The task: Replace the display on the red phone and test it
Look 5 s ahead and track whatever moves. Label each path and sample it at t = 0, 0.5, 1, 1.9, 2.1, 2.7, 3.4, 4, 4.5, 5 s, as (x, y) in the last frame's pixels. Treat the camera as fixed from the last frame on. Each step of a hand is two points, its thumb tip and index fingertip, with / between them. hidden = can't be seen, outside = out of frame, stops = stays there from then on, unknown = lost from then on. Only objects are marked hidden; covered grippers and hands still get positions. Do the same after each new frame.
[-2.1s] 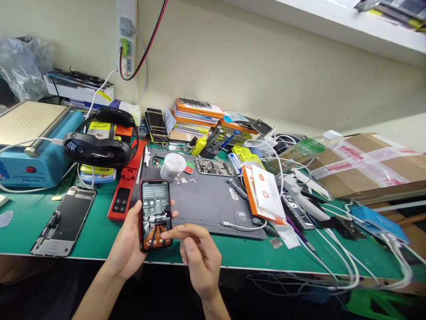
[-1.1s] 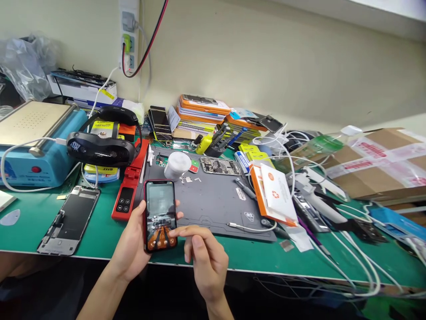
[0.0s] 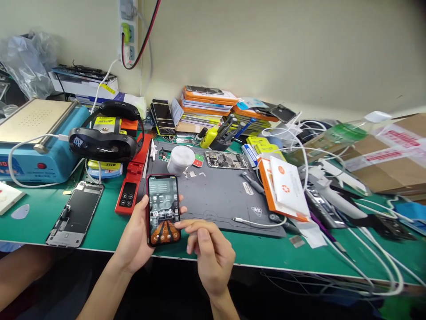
left hand: (150, 193)/(173, 191) (151, 194)/(169, 188) (150, 194)/(168, 189) (152, 195)/(173, 191) (152, 195)/(172, 191) (152, 195)/(166, 186) (150, 195)/(174, 192) (151, 194)/(177, 195) (151, 194)/(173, 192) (151, 195)/(175, 194)
right hand: (201, 228)/(187, 234) (196, 223)/(182, 227) (195, 223)/(182, 229) (196, 214)/(181, 219) (195, 209)/(179, 212) (197, 212)/(183, 216) (193, 245)/(179, 240) (198, 239)/(182, 233) (191, 245)/(177, 242) (191, 240)/(178, 233)

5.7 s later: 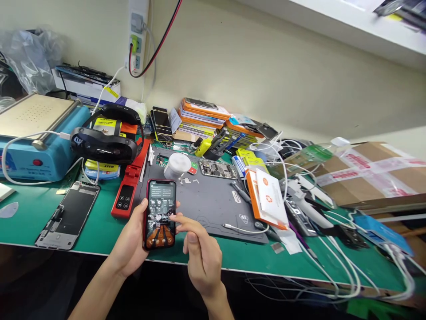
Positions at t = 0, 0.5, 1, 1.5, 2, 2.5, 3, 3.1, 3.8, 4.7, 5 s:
left hand: (150, 198)/(171, 197) (150, 198)/(165, 193) (150, 199)/(161, 191) (150, 200)/(168, 196) (149, 198)/(171, 196) (151, 197)/(173, 196) (151, 197)/(173, 197) (152, 197)/(173, 197) (153, 199)/(168, 194) stops
right hand: (189, 235)/(175, 232) (191, 210)/(177, 209) (178, 194)/(164, 195) (160, 234)/(147, 225) (164, 276)/(152, 269) (183, 269)/(171, 264) (193, 248)/(179, 244) (193, 242)/(179, 238) (193, 201)/(177, 199) (170, 251)/(156, 244) (189, 251)/(175, 246)

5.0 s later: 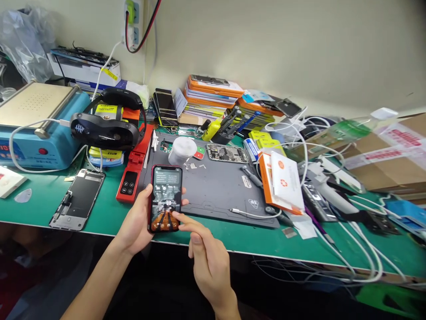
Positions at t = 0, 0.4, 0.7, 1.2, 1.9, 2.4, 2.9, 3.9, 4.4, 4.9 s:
right hand: (192, 233)/(178, 228) (192, 229)/(178, 223) (207, 229)/(196, 220) (167, 213)/(182, 182) (179, 205)/(190, 178) (176, 205)/(180, 179) (173, 206)/(181, 179) (171, 209)/(181, 179) (177, 208)/(177, 191) (176, 208)/(174, 191)

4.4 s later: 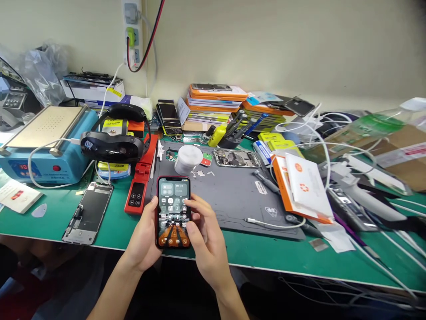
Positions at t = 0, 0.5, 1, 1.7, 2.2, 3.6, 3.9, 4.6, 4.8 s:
left hand: (160, 195)/(178, 189) (161, 195)/(177, 189) (160, 196)/(177, 189) (159, 194)/(177, 187) (160, 195)/(179, 190) (157, 198)/(185, 195) (154, 199)/(184, 196) (156, 198)/(187, 200) (159, 196)/(182, 193)
right hand: (187, 220)/(185, 202) (186, 220)/(182, 202) (189, 218)/(192, 192) (190, 222)/(192, 192) (191, 221)/(193, 192) (192, 223)/(190, 196) unknown

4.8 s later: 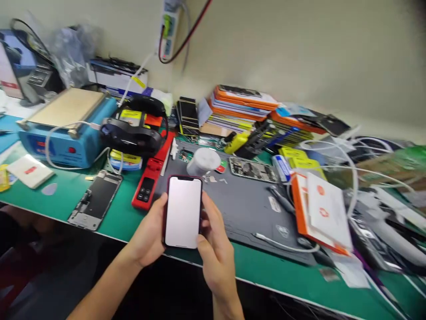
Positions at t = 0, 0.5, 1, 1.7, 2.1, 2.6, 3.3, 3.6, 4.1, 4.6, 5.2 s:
left hand: (169, 192)/(193, 193) (169, 190)/(191, 188) (175, 193)/(190, 189) (171, 193)/(190, 191) (171, 193)/(189, 189) (173, 193)/(189, 189) (172, 192)/(189, 188) (172, 193)/(190, 191) (173, 191)/(189, 188) (173, 192)/(188, 188) (182, 229)/(181, 186)

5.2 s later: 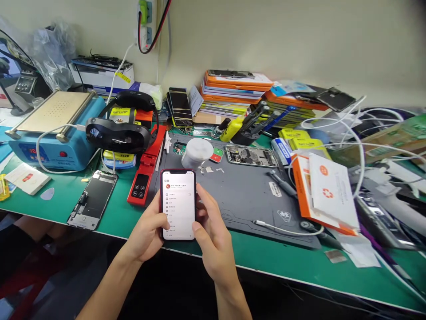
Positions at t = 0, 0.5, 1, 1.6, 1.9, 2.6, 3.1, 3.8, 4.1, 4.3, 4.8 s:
left hand: (174, 224)/(175, 181) (172, 197)/(175, 182) (175, 215)/(174, 182) (166, 194)/(181, 183) (163, 188)/(184, 184) (165, 189)/(183, 183) (166, 188)/(181, 181) (170, 201)/(178, 180) (171, 209)/(175, 178) (171, 218)/(174, 179) (170, 210)/(178, 182)

